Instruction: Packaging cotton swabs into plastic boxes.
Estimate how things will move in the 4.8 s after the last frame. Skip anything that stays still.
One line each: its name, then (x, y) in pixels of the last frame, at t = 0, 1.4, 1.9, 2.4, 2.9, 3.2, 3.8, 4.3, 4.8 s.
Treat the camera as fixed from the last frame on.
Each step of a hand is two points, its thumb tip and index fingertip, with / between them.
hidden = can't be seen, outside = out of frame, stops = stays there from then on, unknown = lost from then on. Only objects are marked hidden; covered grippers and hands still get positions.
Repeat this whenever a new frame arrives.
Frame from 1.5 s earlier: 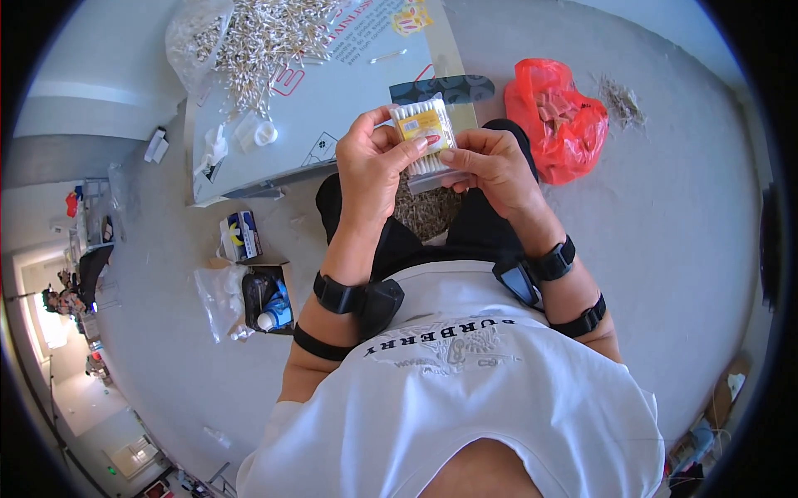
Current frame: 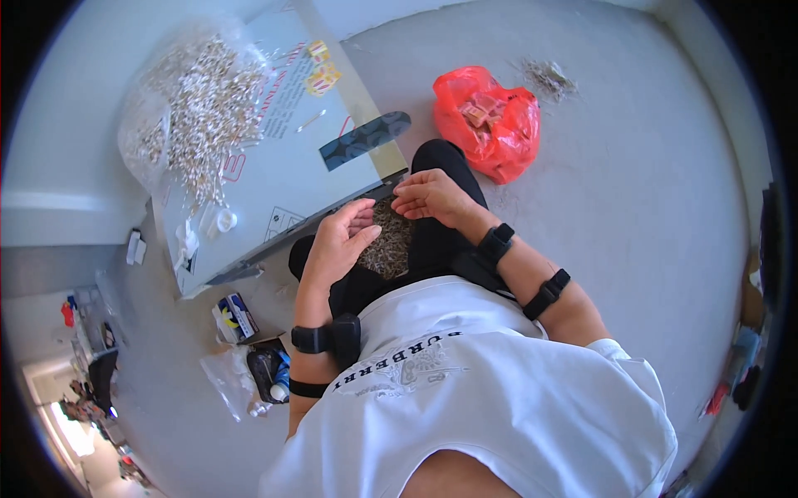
small clear plastic bag: hidden (218, 220) (218, 220) (220, 214) (214, 230) (254, 215) (367, 208) (386, 192) (387, 183)
left hand: (377, 227)/(371, 201) (212, 232)/(213, 238) (225, 231)/(223, 240) (227, 222)/(220, 233) (212, 243)/(209, 247) (244, 212)/(244, 207) (361, 189)/(359, 190) (369, 189)/(369, 194) (370, 174)/(369, 181)
right hand: (398, 186)/(396, 193) (370, 201)/(366, 206) (372, 200)/(369, 204) (377, 195)/(374, 199) (366, 200)/(364, 204) (356, 187)/(349, 190) (368, 194)/(367, 189) (375, 173)/(382, 179) (377, 168)/(378, 169)

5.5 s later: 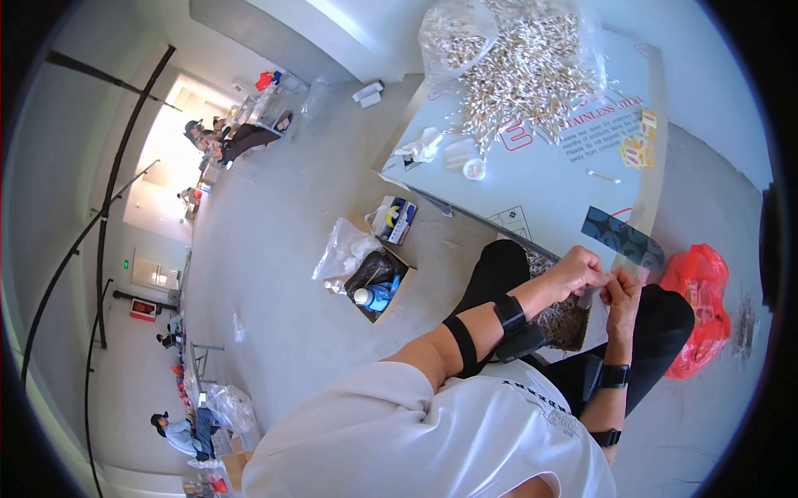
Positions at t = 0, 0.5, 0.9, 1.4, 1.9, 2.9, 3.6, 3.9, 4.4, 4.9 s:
small clear plastic bag: (590, 295) (611, 269) (668, 263) (667, 262) (660, 258) (650, 251) (644, 245) stops
left hand: (607, 278)/(596, 282) (602, 255)/(614, 254) (662, 244)/(664, 240) (657, 242)/(663, 242) (650, 234)/(649, 235) (552, 196)/(553, 184) (535, 148)/(539, 136) (556, 162)/(554, 154) (554, 141)/(544, 140) (547, 156)/(545, 154)
right hand: (608, 272)/(607, 287) (611, 264)/(609, 285) (651, 264)/(647, 264) (655, 261)/(651, 262) (640, 255)/(638, 260) (610, 236)/(617, 239) (585, 213)/(588, 209) (582, 216)/(588, 206) (581, 214)/(594, 198) (584, 219)/(590, 206)

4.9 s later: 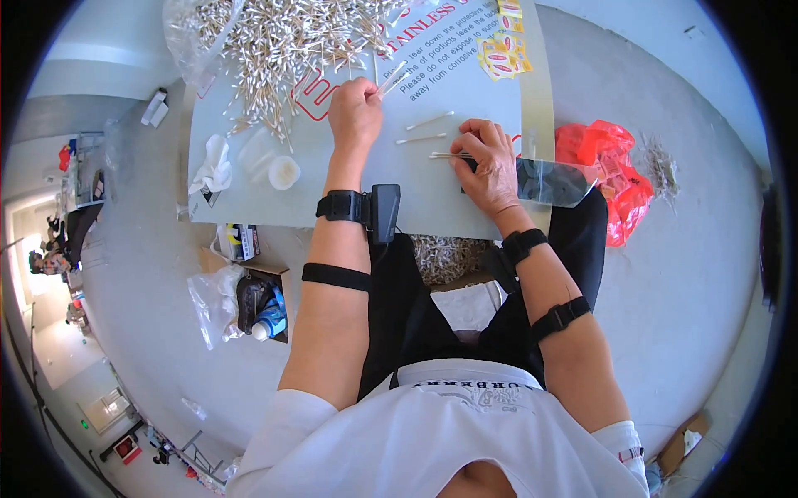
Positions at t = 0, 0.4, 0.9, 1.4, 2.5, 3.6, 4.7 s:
left hand: (378, 97)/(374, 95) (381, 106)/(377, 99) (402, 115)/(402, 110) (387, 101)/(385, 101) (402, 83)/(392, 81) (377, 82)/(373, 83) (377, 52)/(363, 54)

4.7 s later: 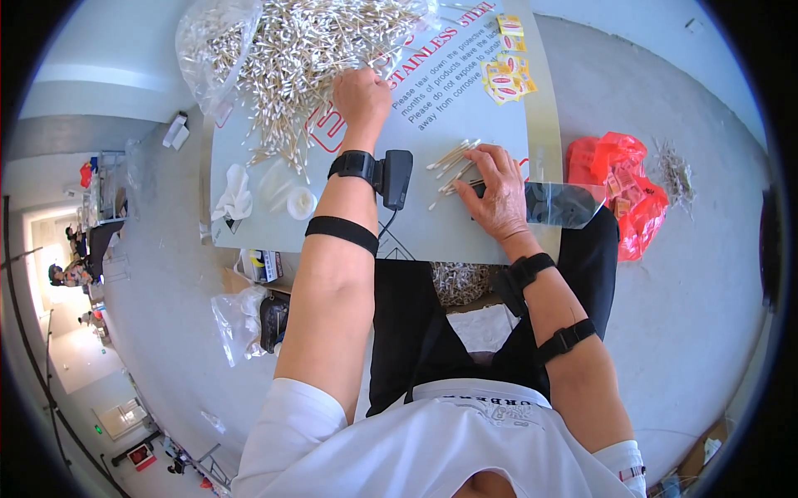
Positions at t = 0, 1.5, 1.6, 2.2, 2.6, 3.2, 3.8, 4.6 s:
bunch of cotton swabs: (456, 164) (454, 164) (454, 165) (474, 170) (487, 168) (475, 169) (483, 188) (478, 186)
left hand: (385, 79)/(371, 82) (370, 108)/(368, 112) (390, 125)/(385, 123) (459, 169)/(456, 151) (489, 189)/(484, 141) (457, 192)/(458, 189) (477, 201)/(463, 164) (456, 178)/(458, 172)
right hand: (462, 183)/(470, 156) (463, 182)/(470, 163) (462, 182)/(469, 163) (498, 159)/(500, 145) (515, 152)/(508, 135) (518, 148)/(509, 134) (509, 174)/(505, 156) (504, 145)/(498, 134)

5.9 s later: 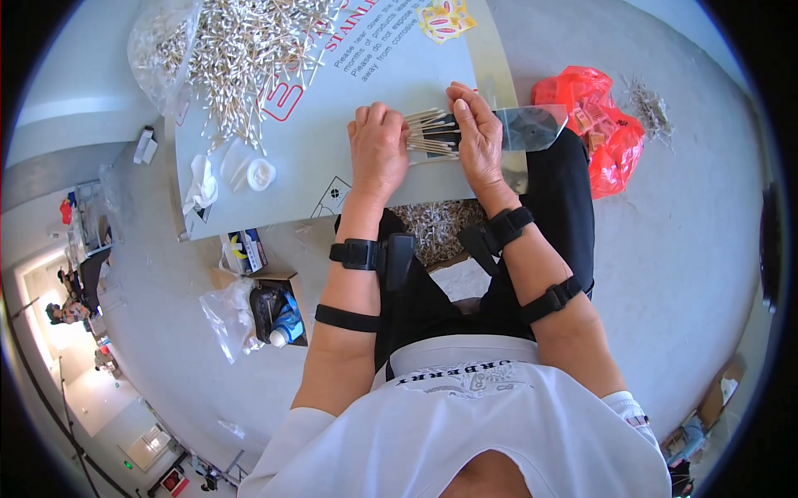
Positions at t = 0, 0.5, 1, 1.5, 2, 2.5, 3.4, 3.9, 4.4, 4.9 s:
bunch of cotton swabs: (429, 132) (429, 132) (428, 133) (431, 134) (436, 132) (436, 131) (439, 132) (446, 133) stops
left hand: (401, 132)/(401, 127) (403, 118)/(402, 101) (411, 122)/(399, 99) (437, 174)/(412, 132) (449, 169)/(425, 120) unknown
right hand: (459, 100)/(452, 90) (465, 103)/(458, 89) (471, 93)/(460, 81) (469, 93)/(458, 81) (468, 97)/(457, 85) (455, 117)/(456, 107) (458, 107)/(455, 90) (477, 126)/(473, 101) (472, 152)/(454, 116) (512, 126)/(515, 127)

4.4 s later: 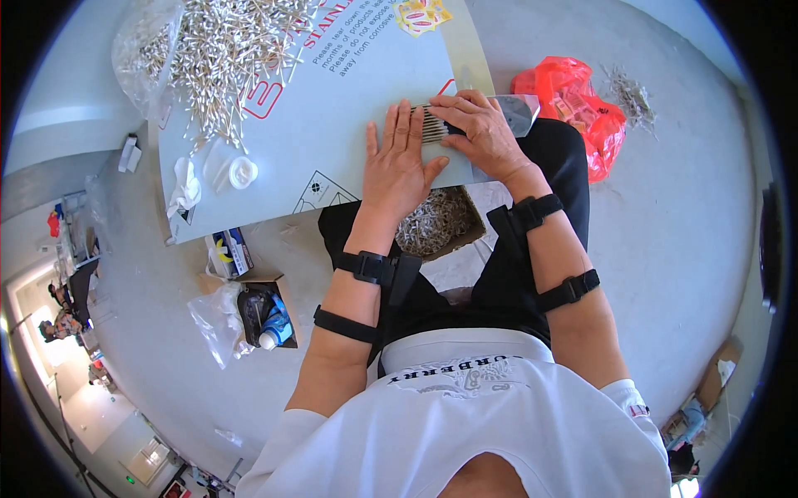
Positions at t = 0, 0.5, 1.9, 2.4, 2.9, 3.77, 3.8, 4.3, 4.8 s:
small clear plastic bag: (516, 115) (507, 115) (499, 115) (507, 117) (501, 119) (499, 114) (499, 113) (504, 110) (498, 114)
bunch of cotton swabs: (426, 124) (427, 122) (467, 118) (472, 118) (472, 119) (479, 117) stops
left hand: (442, 158)/(416, 109) (441, 154)/(418, 105) (483, 152)/(460, 104) (493, 150)/(480, 104) (464, 102)/(439, 70) (463, 104)/(441, 80) (465, 104)/(442, 80) (490, 128)/(474, 83) (478, 163)/(441, 116)
right hand: (451, 143)/(432, 107) (490, 115)/(494, 116) (483, 114)/(488, 114) (478, 115)/(484, 116) (478, 116)/(488, 116) (495, 101)/(494, 102) (494, 101)/(493, 101) (496, 98)/(492, 100) (510, 96)/(495, 104)

